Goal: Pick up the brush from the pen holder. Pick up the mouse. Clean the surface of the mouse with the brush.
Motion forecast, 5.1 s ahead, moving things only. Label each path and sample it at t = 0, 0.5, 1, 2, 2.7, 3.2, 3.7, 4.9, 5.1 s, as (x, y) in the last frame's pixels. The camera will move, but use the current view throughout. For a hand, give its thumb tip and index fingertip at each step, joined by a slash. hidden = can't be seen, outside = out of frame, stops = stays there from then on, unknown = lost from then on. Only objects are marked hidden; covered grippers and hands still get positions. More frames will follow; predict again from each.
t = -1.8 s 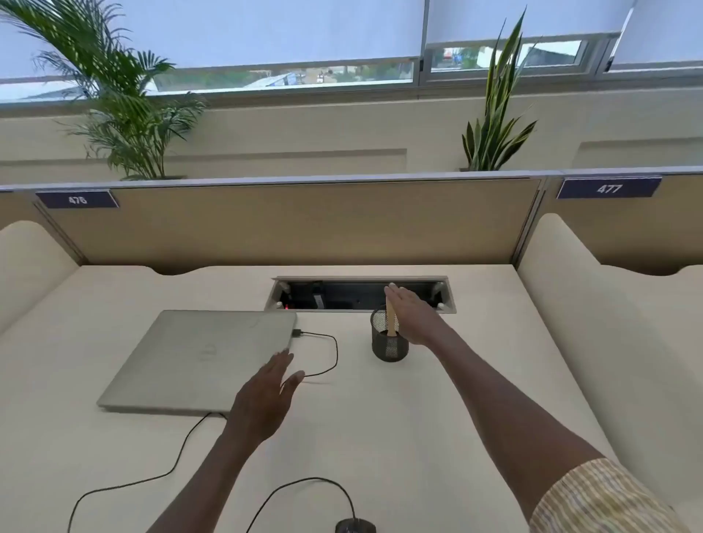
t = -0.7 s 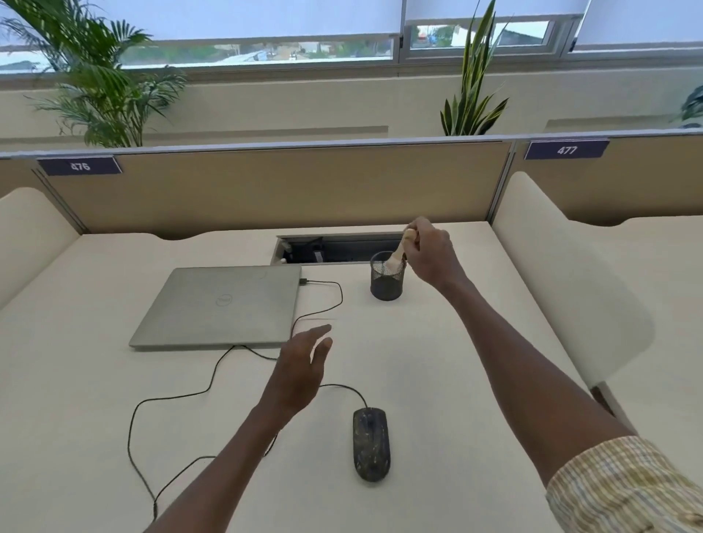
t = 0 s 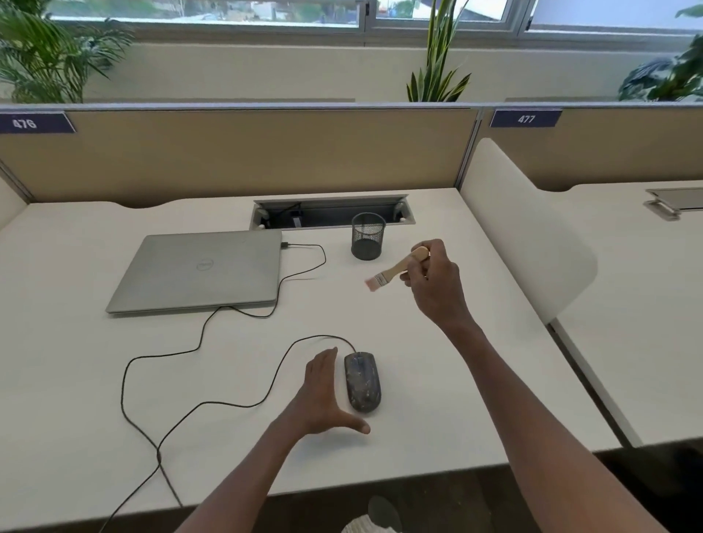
wooden-handled brush: (397, 269) (410, 281) (420, 292) (452, 407) outside outside outside outside outside
dark wired mouse: (362, 381) (362, 381) (362, 379) (377, 450) outside outside outside outside outside
left hand: (374, 428)/(333, 348) (379, 417)/(342, 350) (376, 415)/(347, 359) outside/(369, 438) outside outside outside outside outside
right hand: (417, 259)/(415, 255) (430, 270)/(429, 266) (442, 283)/(441, 277) (470, 388)/(479, 376) outside outside outside outside outside

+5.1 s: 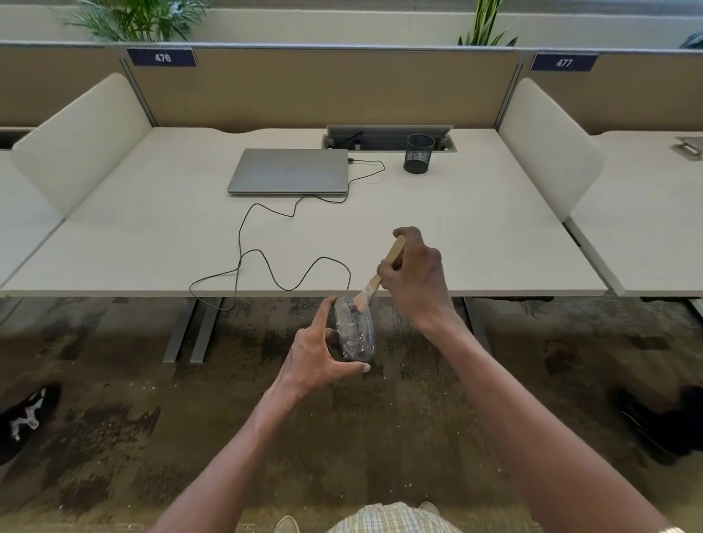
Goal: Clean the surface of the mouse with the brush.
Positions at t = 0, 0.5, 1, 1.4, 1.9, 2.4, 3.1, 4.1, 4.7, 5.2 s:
wooden-handled brush: (380, 274) (384, 272) (399, 269) (396, 273) (387, 285) (390, 288) (398, 284) (375, 300) (377, 290) (390, 286)
dark wired mouse: (355, 327) (355, 324) (354, 324) (353, 324) (358, 324) (355, 325) (353, 324) (354, 315) (356, 311) (351, 308)
left hand: (370, 366)/(331, 292) (371, 362)/(331, 290) (370, 364)/(328, 289) (372, 363)/(329, 288) (376, 363)/(330, 286) (374, 364)/(329, 290) (374, 363)/(327, 288) (376, 354)/(332, 283) (378, 349)/(332, 277) (375, 347)/(331, 275)
right hand: (388, 261)/(399, 230) (393, 259)/(405, 228) (409, 256)/(420, 226) (404, 261)/(419, 232) (395, 272)/(412, 240) (395, 275)/(411, 240) (405, 274)/(419, 244) (388, 296)/(378, 291) (381, 280)/(387, 269) (398, 273)/(406, 261)

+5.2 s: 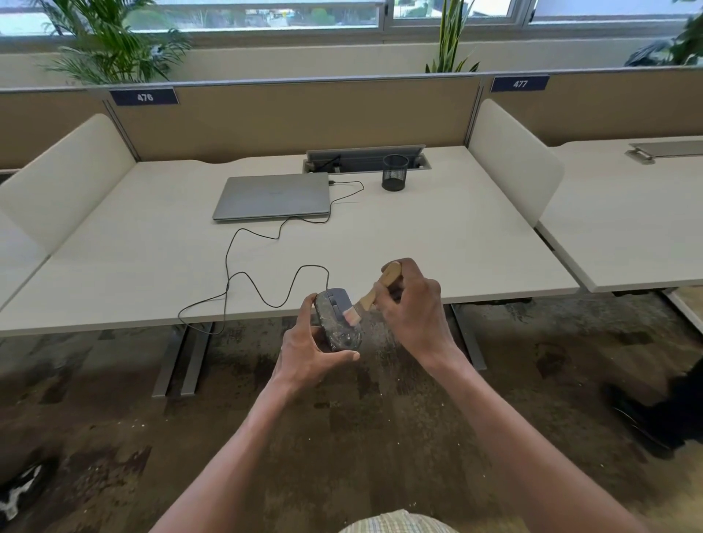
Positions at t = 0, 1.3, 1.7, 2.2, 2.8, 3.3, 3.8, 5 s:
wooden-handled brush: (371, 296) (383, 291) (385, 283) (381, 281) (391, 289) (362, 284) (369, 285) (373, 313)
dark wired mouse: (337, 320) (333, 314) (333, 313) (338, 313) (331, 306) (331, 305) (332, 306) (321, 304)
left hand: (362, 355)/(316, 290) (358, 349)/(314, 286) (359, 348)/(316, 284) (361, 348)/(320, 284) (354, 342)/(313, 279) (355, 340)/(312, 280) (356, 339)/(311, 279) (345, 337)/(301, 284)
right hand: (378, 283)/(385, 270) (391, 279)/(399, 268) (397, 280)/(400, 267) (406, 285)/(396, 271) (418, 291)/(403, 279) (373, 271)/(377, 261) (381, 274)/(386, 264) (389, 307)/(390, 297)

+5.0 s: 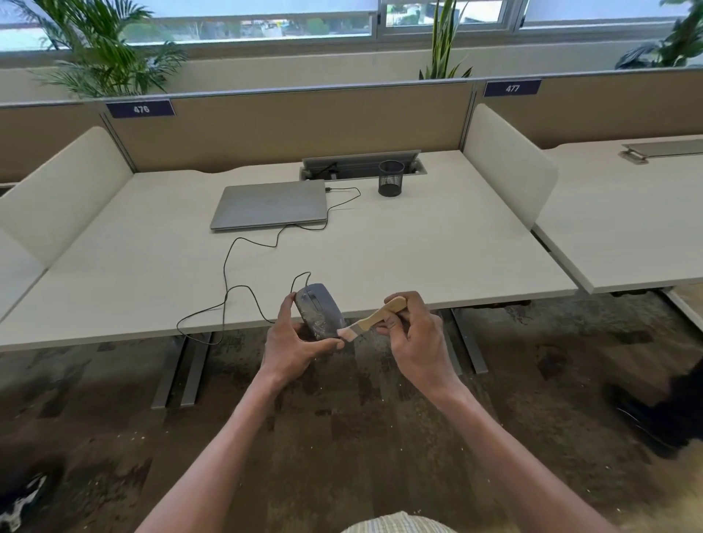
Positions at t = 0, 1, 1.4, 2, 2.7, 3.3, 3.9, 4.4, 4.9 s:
wooden-handled brush: (371, 320) (373, 320) (374, 314) (376, 322) (369, 292) (352, 282) (350, 300) (352, 302) (360, 288)
dark wired mouse: (320, 312) (320, 311) (320, 312) (316, 312) (322, 318) (330, 325) (327, 326) (324, 318) (322, 314)
left hand: (344, 345)/(299, 292) (345, 346)/(303, 291) (345, 349)/(300, 291) (340, 347)/(296, 291) (341, 361)/(304, 291) (346, 365)/(310, 294) (344, 364)/(304, 295) (345, 353)/(302, 291) (345, 350)/(299, 289)
right hand: (387, 313)/(388, 304) (392, 319)/(393, 307) (392, 311)/(396, 301) (404, 321)/(397, 310) (399, 293)/(390, 279) (372, 279)/(358, 273) (371, 288)/(353, 283) (372, 295)/(356, 289) (375, 285)/(366, 276)

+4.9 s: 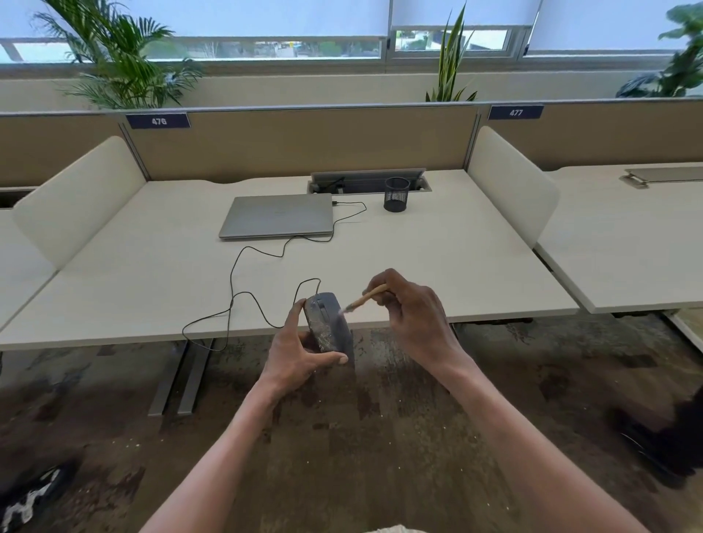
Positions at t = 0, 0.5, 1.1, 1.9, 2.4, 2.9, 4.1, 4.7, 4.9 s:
wooden-handled brush: (366, 298) (370, 332) (364, 292) (356, 288) (366, 288) (378, 302) (363, 291) (377, 296) (381, 298)
dark wired mouse: (327, 323) (322, 317) (328, 324) (333, 327) (326, 318) (328, 314) (358, 341) (352, 341) (352, 341)
left hand: (349, 360)/(305, 298) (346, 354)/(303, 297) (348, 363)/(310, 298) (348, 367)/(313, 299) (345, 356)/(308, 292) (347, 353)/(311, 287) (374, 387)/(341, 304) (381, 375)/(336, 334) (370, 366)/(330, 336)
right hand: (381, 295)/(372, 287) (392, 326)/(377, 320) (376, 288)/(371, 281) (375, 275)/(364, 272) (392, 287)/(374, 279) (393, 296)/(384, 294) (361, 296)/(358, 303) (383, 299)/(386, 302) (387, 305)/(392, 308)

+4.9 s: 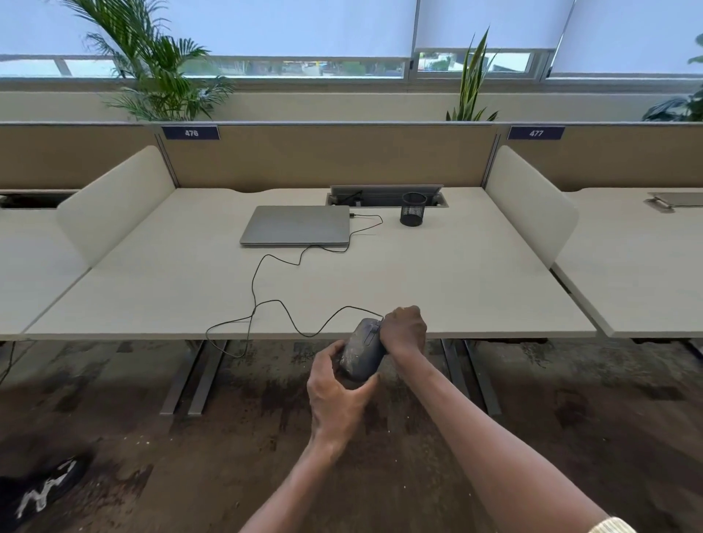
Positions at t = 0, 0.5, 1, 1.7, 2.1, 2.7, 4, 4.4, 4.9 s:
wooden-handled brush: (393, 308) (404, 313) (404, 295) (322, 342) (323, 355) (319, 364) (320, 346) stops
dark wired mouse: (362, 349) (362, 344) (359, 347) (363, 365) (373, 375) (370, 384) (362, 383) (359, 378) (358, 374)
left hand: (379, 374)/(342, 343) (371, 370)/(340, 340) (367, 373)/(339, 340) (374, 375)/(343, 347) (380, 394)/(334, 361) (376, 409)/(327, 370) (367, 410)/(309, 347) (366, 406)/(309, 344) (362, 401)/(306, 342)
right hand: (399, 316)/(403, 319) (411, 307)/(413, 311) (417, 279)/(414, 278) (308, 323)/(284, 302) (305, 334)/(283, 315) (304, 343)/(284, 326) (310, 325)/(292, 305) (308, 320)/(290, 299) (305, 321)/(290, 296)

